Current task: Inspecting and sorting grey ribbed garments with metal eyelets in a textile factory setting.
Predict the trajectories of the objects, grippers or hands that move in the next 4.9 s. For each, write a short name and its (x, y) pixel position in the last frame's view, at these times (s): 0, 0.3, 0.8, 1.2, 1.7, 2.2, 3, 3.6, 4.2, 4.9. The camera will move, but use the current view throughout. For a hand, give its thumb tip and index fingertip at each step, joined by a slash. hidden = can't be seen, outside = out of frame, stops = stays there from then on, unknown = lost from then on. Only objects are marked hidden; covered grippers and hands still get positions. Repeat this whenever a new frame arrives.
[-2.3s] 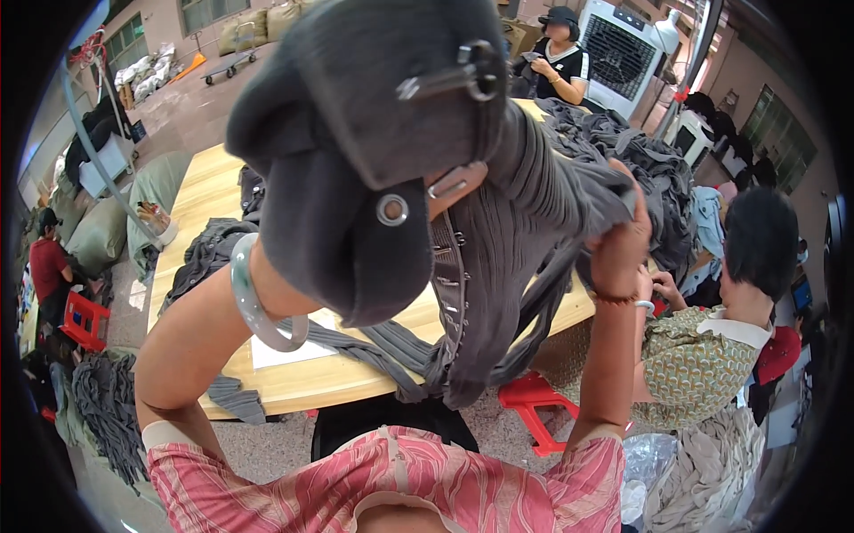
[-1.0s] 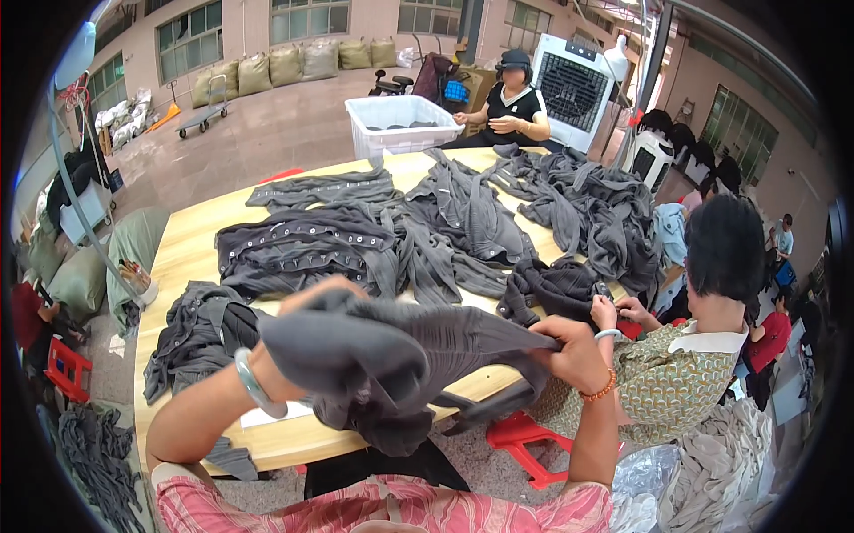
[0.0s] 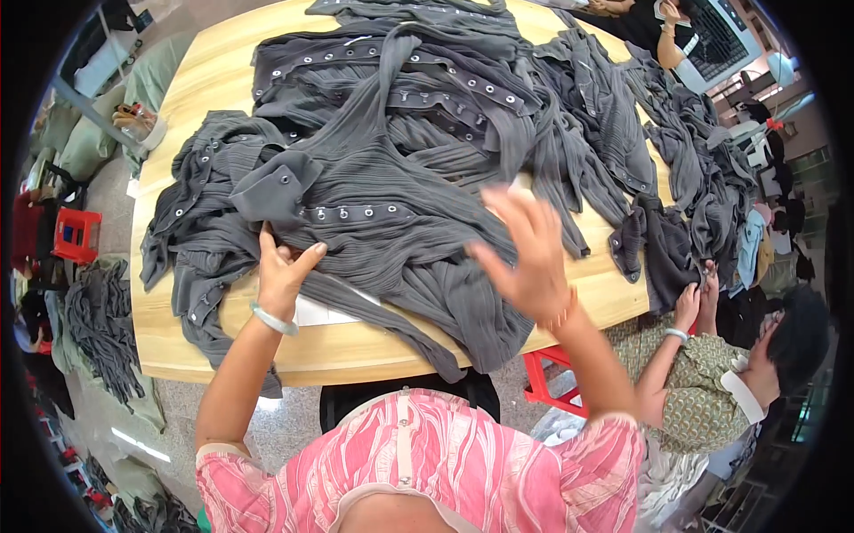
grey ribbed top with metal eyelets: (380, 233) (407, 238) (404, 238) (413, 240) (411, 252) (420, 249) (423, 249) (453, 278) (413, 265) (421, 252)
left hand: (326, 242)/(285, 210) (318, 230)/(295, 200) (335, 315)/(283, 261) (366, 338)/(382, 324) (455, 340)/(483, 288) (496, 343)/(514, 304) (321, 318)/(331, 306) (336, 294)/(333, 276) (269, 254)/(268, 240) (308, 258)/(299, 266)
right hand: (473, 237)/(490, 183) (498, 338)/(498, 313) (540, 313)/(535, 287) (552, 286)/(547, 269) (500, 329)/(502, 308) (576, 213)/(578, 201) (565, 288)/(558, 272) (573, 311)/(581, 307) (582, 290)/(592, 291) (566, 247)/(563, 238)

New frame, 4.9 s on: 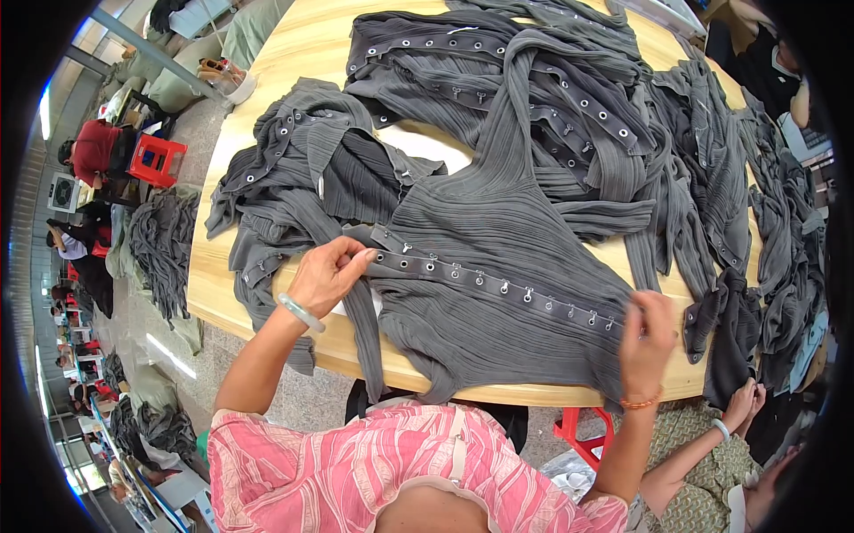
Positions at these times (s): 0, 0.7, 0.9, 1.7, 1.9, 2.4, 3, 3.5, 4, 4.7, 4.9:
grey ribbed top with metal eyelets: (487, 277) (492, 265) (495, 261) (502, 265) stops
left hand: (370, 254)/(361, 258) (392, 255)/(397, 269) (408, 255)/(396, 266) (409, 266)/(402, 269) (412, 259)/(404, 260) (405, 266)/(405, 269) (400, 273)/(398, 278) (402, 272)/(402, 275) stops
right hand: (637, 308)/(637, 298) (417, 292)/(414, 283) (419, 296)/(414, 288) (418, 290)/(417, 279) (420, 289)/(421, 279) (421, 276)/(423, 269) (420, 273)/(426, 271) (422, 275)/(427, 275) stops

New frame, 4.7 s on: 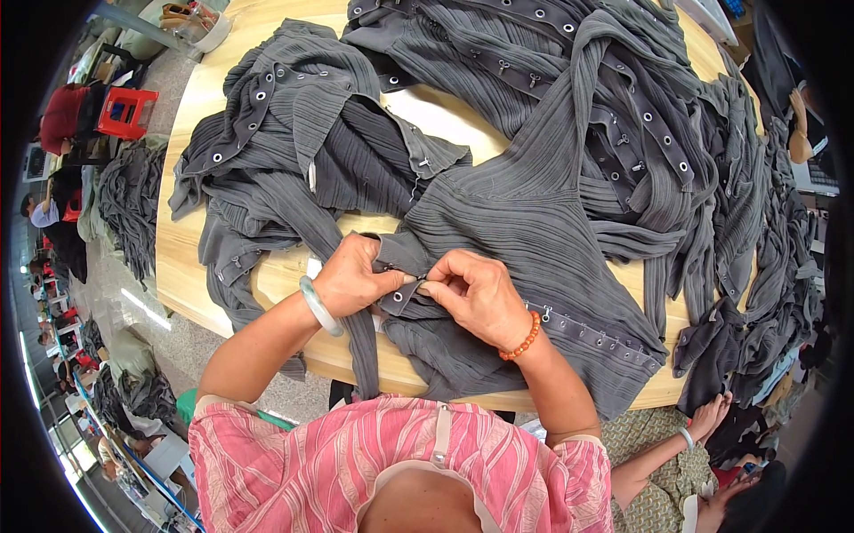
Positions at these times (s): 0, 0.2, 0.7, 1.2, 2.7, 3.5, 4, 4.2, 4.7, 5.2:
grey ribbed top with metal eyelets: (527, 280) (525, 280) (504, 271) (507, 270) (562, 331) (552, 292) (555, 286) (556, 287) (563, 294) (574, 298)
left hand: (406, 276)/(410, 274) (404, 277)/(409, 273) (389, 269)/(379, 286) (383, 278)/(381, 287) (568, 330)/(580, 324) (597, 337)/(604, 333) (601, 339)/(600, 337) (601, 339)/(601, 337) (601, 333)/(604, 332) (614, 345)/(618, 343)
right hand: (428, 288)/(440, 283) (433, 285)/(442, 276) (401, 296)/(403, 286) (406, 283)/(410, 277) (597, 357)/(617, 342) (610, 357)/(616, 354) (605, 354)/(610, 353) (605, 354)/(612, 354) (613, 367)/(620, 364) (618, 367)/(626, 365)

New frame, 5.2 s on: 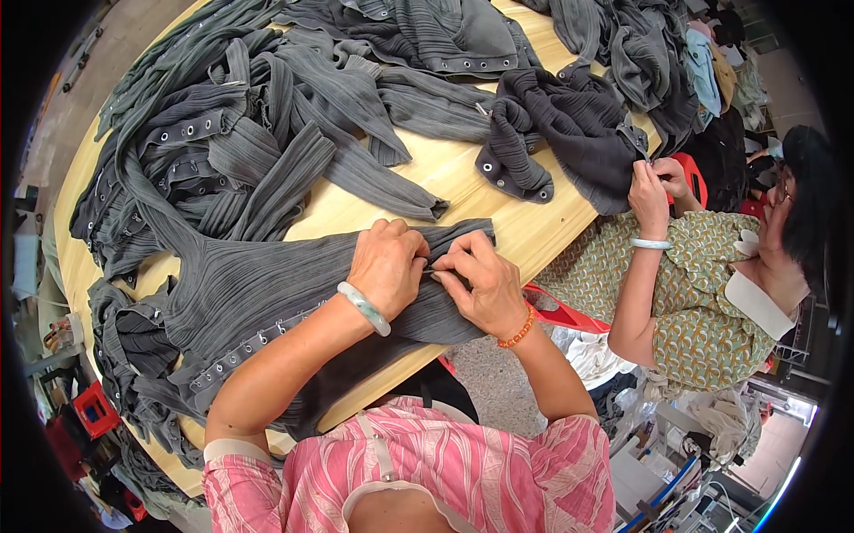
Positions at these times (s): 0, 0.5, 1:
grey ribbed top with metal eyelets: (304, 282) (304, 279) (341, 303)
left hand: (419, 260)/(419, 254) (419, 265)/(418, 263) (347, 247)/(349, 221)
right hand: (443, 273)/(447, 264) (440, 270)/(449, 259) (475, 241)/(477, 221)

